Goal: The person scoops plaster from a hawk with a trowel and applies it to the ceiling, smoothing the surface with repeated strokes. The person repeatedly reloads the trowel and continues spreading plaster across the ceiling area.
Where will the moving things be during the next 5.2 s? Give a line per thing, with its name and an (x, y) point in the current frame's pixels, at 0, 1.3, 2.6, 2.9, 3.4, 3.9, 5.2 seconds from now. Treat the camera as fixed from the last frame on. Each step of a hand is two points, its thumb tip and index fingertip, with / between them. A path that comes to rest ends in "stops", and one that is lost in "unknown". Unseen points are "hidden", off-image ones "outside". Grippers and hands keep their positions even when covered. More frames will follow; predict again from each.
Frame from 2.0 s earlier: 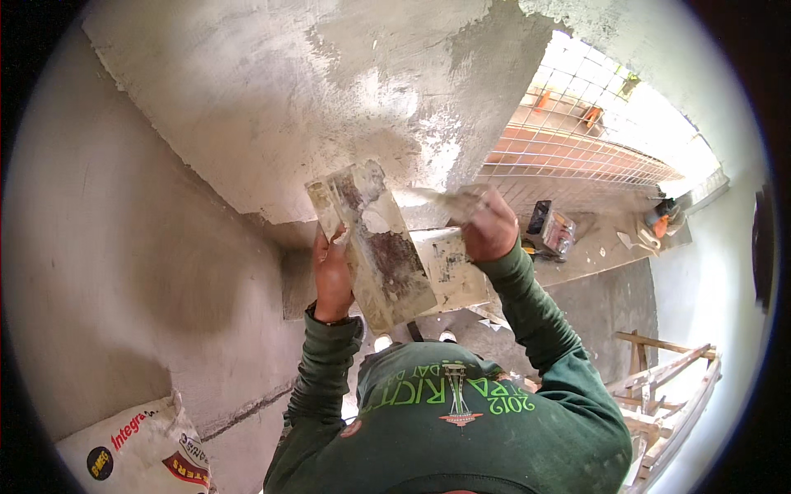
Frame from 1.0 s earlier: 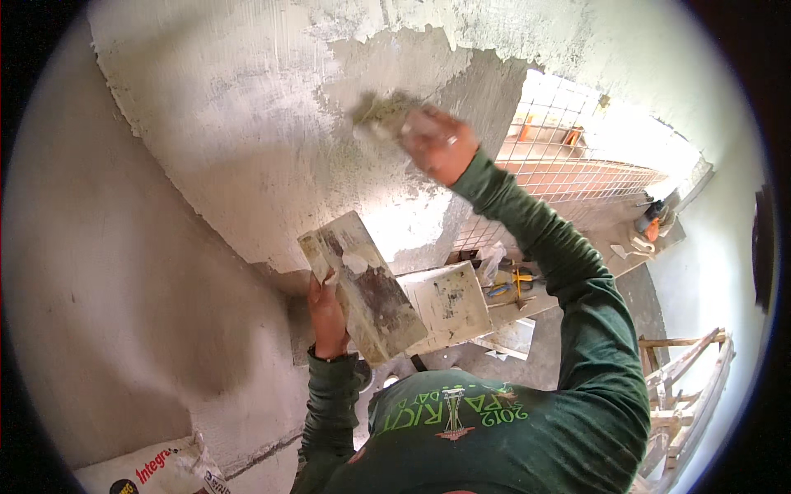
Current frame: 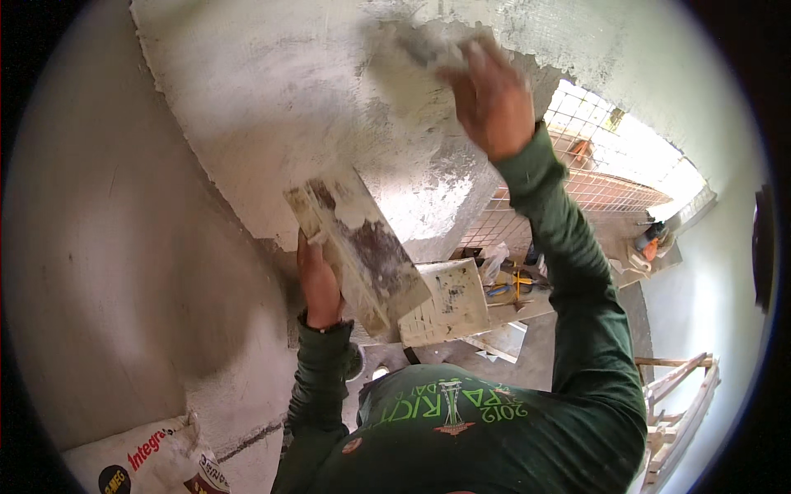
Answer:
large rectangular plastering trowel (hawk): (358, 253) (377, 254) (350, 284) (345, 291) (351, 278) (351, 251) (431, 180)
small metal putty scraper: (430, 49) (401, 27) (420, 87) (427, 87) (440, 81) (507, 170) (568, 245)
left hand: (319, 241)/(323, 219) (335, 231)/(340, 210) (310, 273)/(323, 262) (306, 279)/(316, 264) (311, 271)/(319, 256) (331, 263)/(319, 246) (392, 161)/(386, 137)
right hand: (452, 88)/(436, 73) (435, 44)/(432, 27) (440, 114)/(437, 103) (432, 107)/(428, 93) (448, 99)/(452, 87) (518, 179)/(524, 174) (567, 257)/(574, 247)

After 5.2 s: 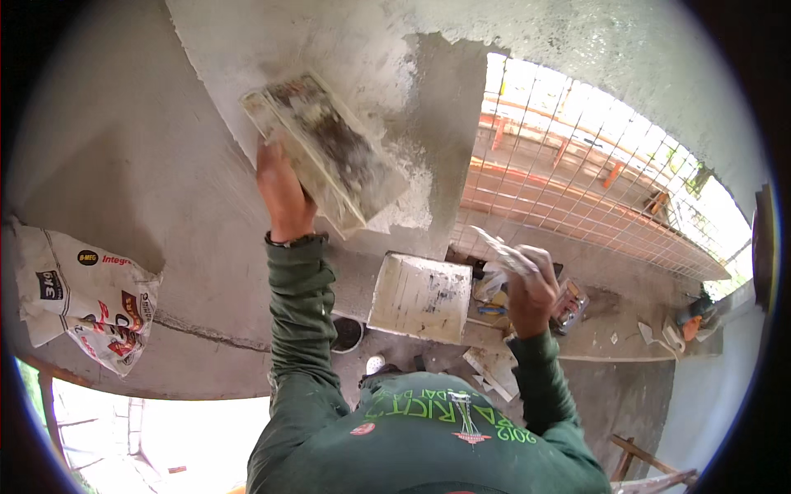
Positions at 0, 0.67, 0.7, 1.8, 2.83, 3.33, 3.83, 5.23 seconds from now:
large rectangular plastering trowel (hawk): (324, 151) (342, 238) (347, 237) (409, 264) (414, 99) (362, 224) (337, 94) (350, 259)
small metal putty scraper: (504, 252) (372, 160) (376, 168) (497, 291) (500, 310) (489, 316) (491, 319) (403, 146)
left hand: (275, 133)/(290, 118) (304, 223)/(319, 209) (310, 225)/(320, 210) (387, 256)/(393, 254) (364, 79)/(377, 83) (346, 227)/(345, 226) (292, 87)/(299, 90) (321, 251)/(327, 237)
right hand: (504, 267)/(509, 255) (379, 164)/(377, 146) (383, 170)/(381, 160) (504, 307)/(504, 301) (510, 317)/(511, 314) (497, 322)/(497, 319) (498, 323)/(497, 323) (422, 149)/(405, 141)

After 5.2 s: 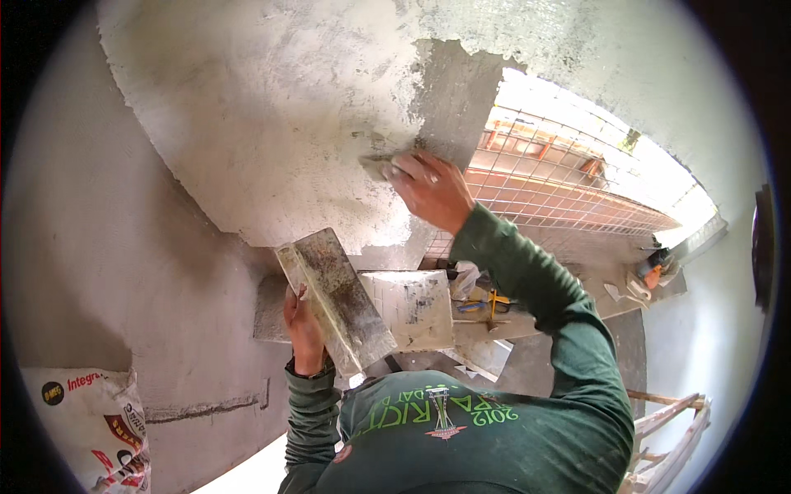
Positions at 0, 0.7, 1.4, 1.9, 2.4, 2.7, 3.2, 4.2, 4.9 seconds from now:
large rectangular plastering trowel (hawk): (336, 300) (314, 311) (331, 293) (247, 78) outside outside hidden (116, 73) (322, 276)
small metal putty scraper: (386, 168) (400, 111) (484, 19) (523, 286) (527, 288) (514, 289) (496, 288) (499, 282) (400, 296)
left hand: (303, 299)/(304, 281) (289, 308)/(290, 294) (300, 285)/(299, 266) (284, 99)/(232, 81) outside (298, 20)/outside unknown
right hand: (406, 168)/(388, 162) (414, 133)/(399, 120) (506, 39)/(502, 28) (531, 289)/(536, 287) (533, 293)/(537, 290) (518, 292)/(524, 290) (502, 292)/(510, 290) (506, 285)/(511, 283) (431, 306)/(417, 295)

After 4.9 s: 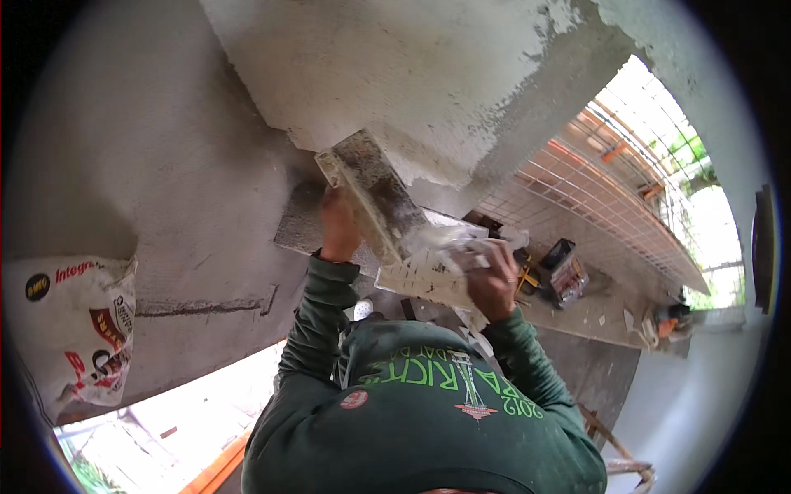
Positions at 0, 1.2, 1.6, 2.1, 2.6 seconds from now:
large rectangular plastering trowel (hawk): (371, 195) (361, 262) (336, 272) stops
small metal putty scraper: (447, 243) (481, 274) (469, 279) (460, 275) (445, 272)
left hand: (358, 204)/(357, 183) (352, 264)/(350, 253) (327, 276)/(325, 265) (323, 272)/(325, 259) (326, 271)/(329, 259)
right hand: (474, 265)/(466, 249) (474, 277)/(477, 273) (461, 282)/(468, 283) (459, 277)/(465, 280) (435, 274)/(441, 275)

